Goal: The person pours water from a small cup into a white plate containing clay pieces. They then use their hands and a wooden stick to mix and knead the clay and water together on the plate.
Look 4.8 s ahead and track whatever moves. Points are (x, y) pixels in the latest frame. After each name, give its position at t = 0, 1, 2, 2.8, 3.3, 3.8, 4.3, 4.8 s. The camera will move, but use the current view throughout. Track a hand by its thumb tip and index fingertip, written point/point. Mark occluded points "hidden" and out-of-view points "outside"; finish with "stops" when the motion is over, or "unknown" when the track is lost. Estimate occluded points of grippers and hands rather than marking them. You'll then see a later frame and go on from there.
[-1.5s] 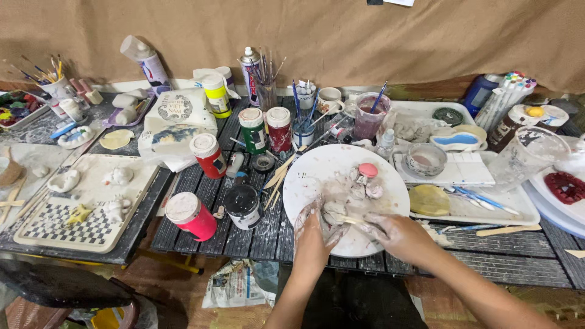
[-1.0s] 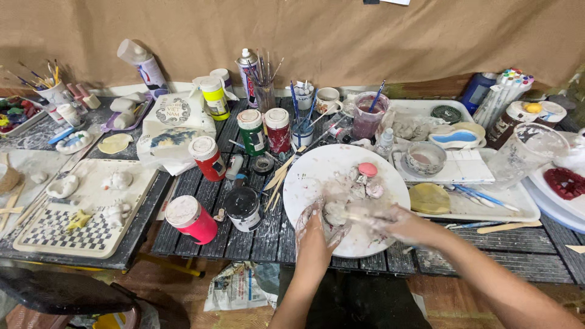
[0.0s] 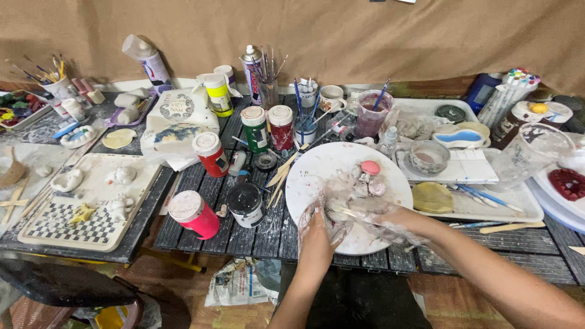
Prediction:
wooden sculpting stick: (351, 213) (355, 211) (370, 200) (369, 202) (363, 205) (359, 199) (362, 197) (376, 210)
gray clay lump: (337, 210) (339, 209) (351, 203) stops
left hand: (345, 233)/(320, 199) (345, 233)/(321, 201) (361, 216)/(337, 181) (356, 218)/(338, 186) (357, 214)/(341, 189) (355, 214)/(340, 191) (356, 210)/(339, 189) (347, 215)/(338, 191)
right hand: (371, 220)/(369, 218) (373, 217)/(372, 220) (386, 219)/(386, 203) (384, 229)/(380, 213) (383, 234)/(383, 230) (378, 229)/(380, 233) (379, 231)/(381, 234) (389, 231)/(385, 221)

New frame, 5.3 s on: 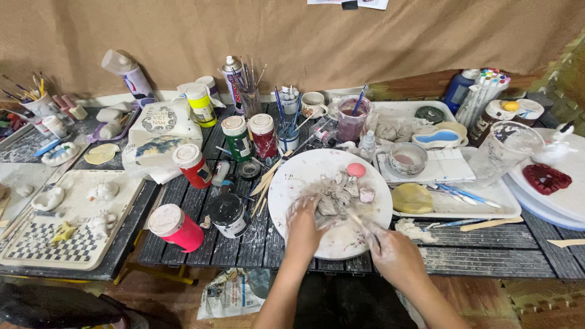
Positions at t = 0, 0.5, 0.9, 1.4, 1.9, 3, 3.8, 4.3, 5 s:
wooden sculpting stick: (358, 222) (347, 206) (350, 210) (358, 228) (368, 225) (357, 224) (352, 219) (354, 217) (353, 211)
gray clay lump: (329, 207) (330, 208) (330, 209) (337, 219) (336, 224) (335, 222) stops
left hand: (333, 224)/(316, 194) (331, 223)/(317, 195) (336, 224)/(320, 199) (334, 236)/(326, 212) (341, 238)/(325, 213) (342, 230)/(329, 209) (333, 235)/(327, 213) (341, 237)/(329, 205) (346, 234)/(333, 203)
right hand: (368, 238)/(366, 228) (356, 219)/(354, 207) (361, 228)/(361, 220) (367, 247)/(365, 241) (373, 237)/(371, 228) (369, 235)/(362, 226) (365, 235)/(362, 229) (368, 233)/(363, 222) (365, 222)/(369, 212)

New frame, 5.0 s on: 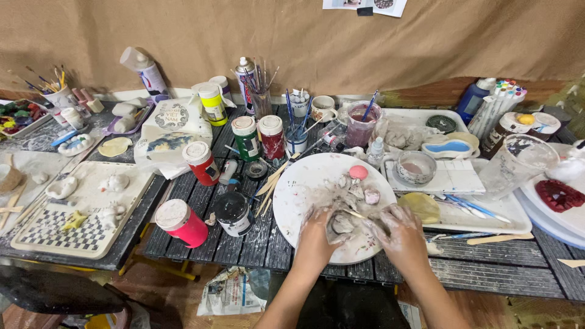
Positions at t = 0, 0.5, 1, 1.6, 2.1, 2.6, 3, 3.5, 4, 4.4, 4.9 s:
wooden sculpting stick: (356, 215) (369, 218) (349, 223) (354, 225) (349, 221) (343, 221) (343, 216) (355, 230) (356, 216) (338, 216) (341, 233)
gray clay lump: (342, 224) (333, 223) (330, 222) (330, 224) (331, 222) (328, 220) (329, 221) (333, 222) (329, 223) (325, 223) (326, 227)
left hand: (348, 238)/(337, 206) (334, 240)/(325, 208) (339, 232)/(326, 207) (336, 240)/(324, 209) (333, 232)/(323, 211) (329, 234)/(322, 210) (333, 234)/(320, 212) (330, 235)/(327, 217) (324, 235)/(316, 207) (316, 235)/(307, 208) (322, 240)/(315, 207)
right hand: (368, 227)/(373, 217) (381, 233)/(384, 217) (370, 234)/(369, 232) (361, 237)/(360, 227) (362, 235)/(361, 231) (365, 245)/(361, 238) (357, 227)/(357, 228) (368, 243)/(374, 245) (365, 227)/(368, 226) (364, 240)/(347, 226) (363, 253)/(348, 238)

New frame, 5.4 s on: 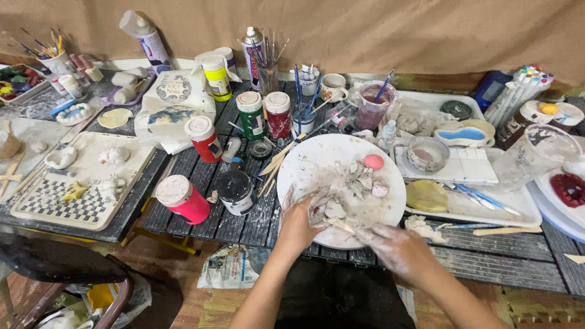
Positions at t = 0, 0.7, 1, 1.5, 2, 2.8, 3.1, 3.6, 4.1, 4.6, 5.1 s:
wooden sculpting stick: (343, 226) (351, 211) (350, 203) (348, 208) (350, 208) (357, 209) (365, 218) (366, 209) (352, 203) (333, 221) (338, 221)
right hand: (374, 247)/(355, 231) (368, 233)/(362, 220) (370, 225)/(368, 216) (367, 227)/(362, 218) (364, 226)/(359, 217) (370, 230)/(364, 214) (386, 240)/(379, 225) (376, 224)/(371, 214) (361, 224)/(366, 226) (357, 241)/(358, 242) (364, 240)/(354, 230)

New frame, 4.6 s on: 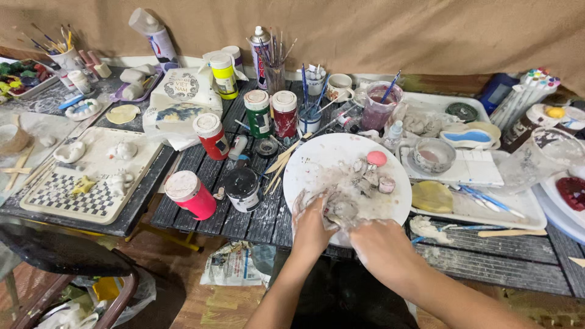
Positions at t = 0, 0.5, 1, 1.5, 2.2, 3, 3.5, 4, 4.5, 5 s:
wooden sculpting stick: (338, 220) (343, 221) (356, 221) (373, 227) (380, 219) (369, 208) (366, 215) (398, 219) (375, 234) (389, 223)
gray clay lump: (343, 209) (342, 209) (342, 212) (343, 211) (343, 214) (345, 214) (347, 214) (362, 212) (365, 212) (375, 201)
left hand: (341, 227)/(330, 190) (337, 232)/(317, 184) (338, 232)/(330, 194) (335, 236)/(329, 195) (337, 241)/(331, 197) (340, 232)/(332, 196) (344, 229)/(332, 201) (346, 238)/(337, 202) (340, 212)/(341, 187) (353, 209)/(349, 187)
right hand: (362, 241)/(363, 242) (369, 240)/(359, 230) (388, 240)/(371, 225) (392, 241)/(381, 230) (396, 226)/(385, 213) (385, 223)/(376, 214) (378, 235)/(375, 228) (403, 234)/(401, 217) (396, 257)/(386, 236) (401, 242)/(395, 225)

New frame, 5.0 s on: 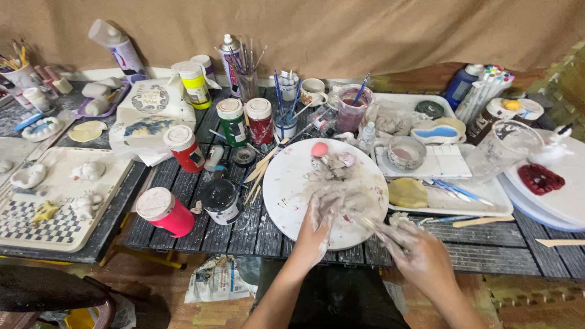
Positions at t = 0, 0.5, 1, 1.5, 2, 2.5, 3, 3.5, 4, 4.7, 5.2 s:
wooden sculpting stick: (370, 223) (363, 215) (361, 211) (366, 207) (368, 205) (365, 205) hidden hidden hidden hidden (379, 206)
left hand: (333, 212)/(328, 190) (335, 213)/(329, 192) (332, 216)/(328, 191) (333, 219)/(331, 192) (351, 241)/(332, 190) (349, 239)/(333, 188) (343, 242)/(331, 190) (341, 242)/(332, 190) (340, 242)/(330, 191) (342, 242)/(331, 189) (346, 231)/(334, 187)
right hand: (382, 241)/(376, 225) (379, 227)/(368, 216) (375, 226)/(362, 215) (387, 212)/(375, 206) (391, 209)/(375, 204) (373, 211)/(378, 206) (373, 209)/(382, 212) (373, 211)/(378, 214) (371, 216)/(375, 216) (377, 218)/(376, 217) (394, 227)/(383, 208)

